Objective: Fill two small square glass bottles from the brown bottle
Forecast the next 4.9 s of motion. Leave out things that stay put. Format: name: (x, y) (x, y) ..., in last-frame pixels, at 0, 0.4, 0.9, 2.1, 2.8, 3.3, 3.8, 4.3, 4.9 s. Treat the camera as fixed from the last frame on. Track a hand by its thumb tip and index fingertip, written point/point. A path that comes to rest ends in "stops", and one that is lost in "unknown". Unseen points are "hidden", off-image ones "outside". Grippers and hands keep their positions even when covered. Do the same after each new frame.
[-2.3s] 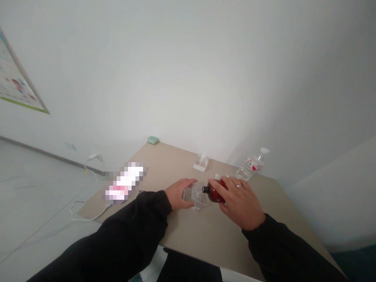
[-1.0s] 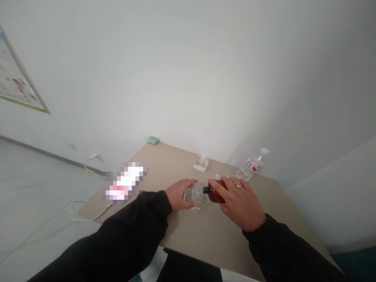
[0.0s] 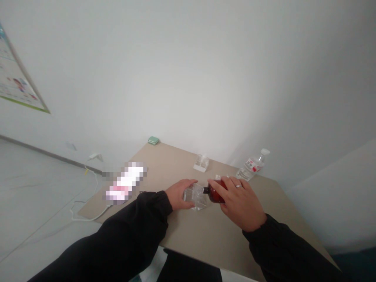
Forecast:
brown bottle with white label: (222, 190) (222, 190) (222, 190) (219, 188) (216, 186) (214, 184) (213, 182) stops
left hand: (193, 207)/(197, 181) (193, 207)/(197, 181) (193, 207)/(197, 181) (192, 206)/(197, 182) (191, 206)/(194, 174) stops
right hand: (222, 196)/(210, 180) (221, 196)/(209, 180) (221, 194)/(209, 180) (218, 190)/(206, 180) (213, 188)/(202, 179) (209, 187)/(199, 180) (204, 185)/(198, 179) (202, 185)/(197, 180) (200, 184)/(197, 181)

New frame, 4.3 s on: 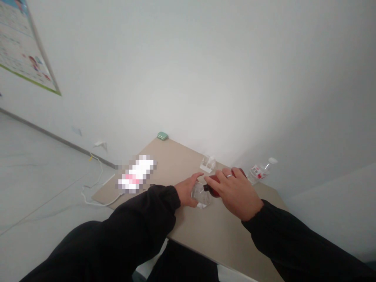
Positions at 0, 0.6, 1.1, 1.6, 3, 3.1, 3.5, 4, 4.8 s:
brown bottle with white label: (225, 183) (225, 181) (225, 181) (225, 180) (229, 176) (226, 173) (220, 174) stops
crumpled white tissue: hidden hidden hidden hidden hidden hidden (249, 200) (249, 200) (238, 189)
right hand: (214, 185)/(210, 180) (213, 184)/(209, 181) (212, 184)/(209, 181) (211, 185)/(208, 180) (223, 178)/(235, 165) (221, 176)/(232, 164) (214, 175)/(226, 165) (225, 180)/(234, 169) (235, 191)/(232, 184)

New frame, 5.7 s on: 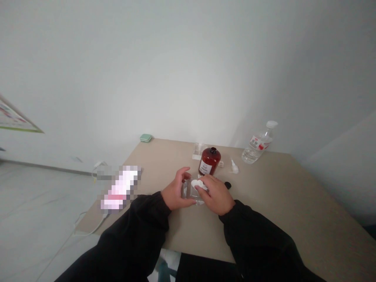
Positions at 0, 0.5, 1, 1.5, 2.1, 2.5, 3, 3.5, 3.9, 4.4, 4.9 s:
small square glass bottle: (192, 190) (190, 202) (182, 218) (190, 205) (186, 183) (187, 184) (187, 183) (188, 184) (188, 185) (197, 192) (197, 188)
crumpled white tissue: (199, 185) (201, 190) (197, 208) (228, 173) (245, 181) (246, 181) (248, 182) (251, 184) stops
white spray pump top: (234, 167) (234, 167) (234, 167) (234, 167) (234, 167) (234, 162) (242, 168) (253, 157) (209, 169) (200, 178) (201, 180)
left hand: (194, 202)/(188, 169) (188, 195)/(188, 171) (186, 193)/(199, 194) (183, 192)/(198, 179) (181, 178)/(183, 164) stops
right hand: (196, 186)/(197, 186) (196, 194)/(197, 191) (192, 219)/(190, 206) (224, 174)/(223, 170) (246, 170)/(248, 162) (238, 173)/(230, 168) (240, 169)/(238, 164) (256, 161)/(257, 155) (215, 167)/(213, 162) (202, 178)/(196, 170) (196, 184)/(197, 176)

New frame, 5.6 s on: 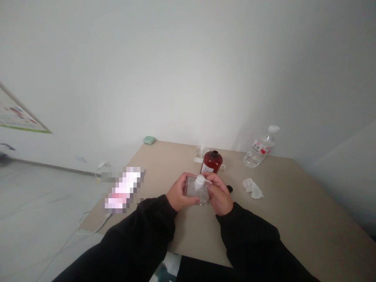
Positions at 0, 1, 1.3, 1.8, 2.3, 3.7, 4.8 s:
small square glass bottle: (197, 190) (196, 191) (197, 192) (196, 210) (192, 225) (186, 179) (182, 189)
white spray pump top: (200, 182) (199, 183) (200, 185) (201, 195) (199, 211) (187, 171) (185, 178)
left hand: (201, 201)/(195, 179) (201, 202)/(195, 179) (201, 204)/(195, 180) (193, 215)/(203, 193) (181, 221)/(202, 213) (192, 183)/(182, 171) (176, 189)/(188, 182)
right hand: (206, 184)/(207, 184) (204, 186)/(200, 177) (204, 186)/(203, 184) (204, 200)/(190, 190) (203, 220)/(188, 209) (197, 187)/(195, 175) (204, 182)/(199, 179)

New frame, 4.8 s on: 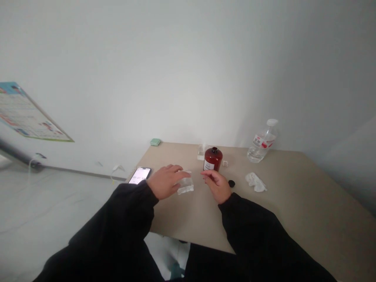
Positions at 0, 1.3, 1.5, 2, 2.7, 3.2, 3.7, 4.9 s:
brown bottle with white label: (213, 161) (213, 161) (213, 161) (213, 161) (213, 161) (210, 161) (202, 163) (200, 176)
small square glass bottle: (185, 183) (191, 150) stops
crumpled white tissue: (256, 182) (256, 182) (256, 182) (256, 182) (256, 182) (256, 182) (256, 182) (217, 172)
white spray pump top: (187, 173) (193, 143) (193, 143) (190, 144) stops
left hand: (179, 183)/(190, 177) (191, 143)/(192, 144) (191, 143)/(193, 141) (178, 156)/(180, 157) (171, 177)/(171, 178) (203, 174)/(198, 158) (202, 177)/(192, 156) (208, 186)/(202, 166)
right hand: (205, 176)/(200, 174) (216, 171)/(213, 164) (218, 167)/(224, 156) (220, 165)/(223, 156) (218, 165)/(224, 155) (208, 167)/(222, 153) (200, 172)/(208, 155) (218, 167)/(214, 170)

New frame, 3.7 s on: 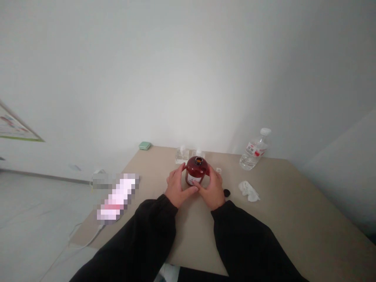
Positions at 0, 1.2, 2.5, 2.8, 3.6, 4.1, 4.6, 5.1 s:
brown bottle with white label: (196, 172) (194, 186) (189, 190) (187, 182) (190, 185) (193, 186) (198, 192) (198, 192)
crumpled white tissue: (248, 191) (214, 184) (235, 174) (239, 180) (242, 184) (245, 187) stops
black screw cap: (227, 193) (227, 193) (227, 193) (227, 193) (221, 183) (222, 180) (217, 183) (215, 188)
left hand: (196, 187)/(185, 164) (203, 197)/(196, 175) (181, 181)/(195, 182) (188, 185)/(187, 169) (194, 191)/(191, 172) (197, 195)/(193, 173) (204, 209)/(199, 179) (206, 212)/(201, 180)
right hand: (194, 181)/(203, 162) (214, 177)/(209, 179) (236, 178)/(233, 168) (237, 180)/(233, 176) (226, 185)/(220, 181) (218, 181)/(218, 179) (217, 186)/(216, 178) (210, 191)/(214, 184)

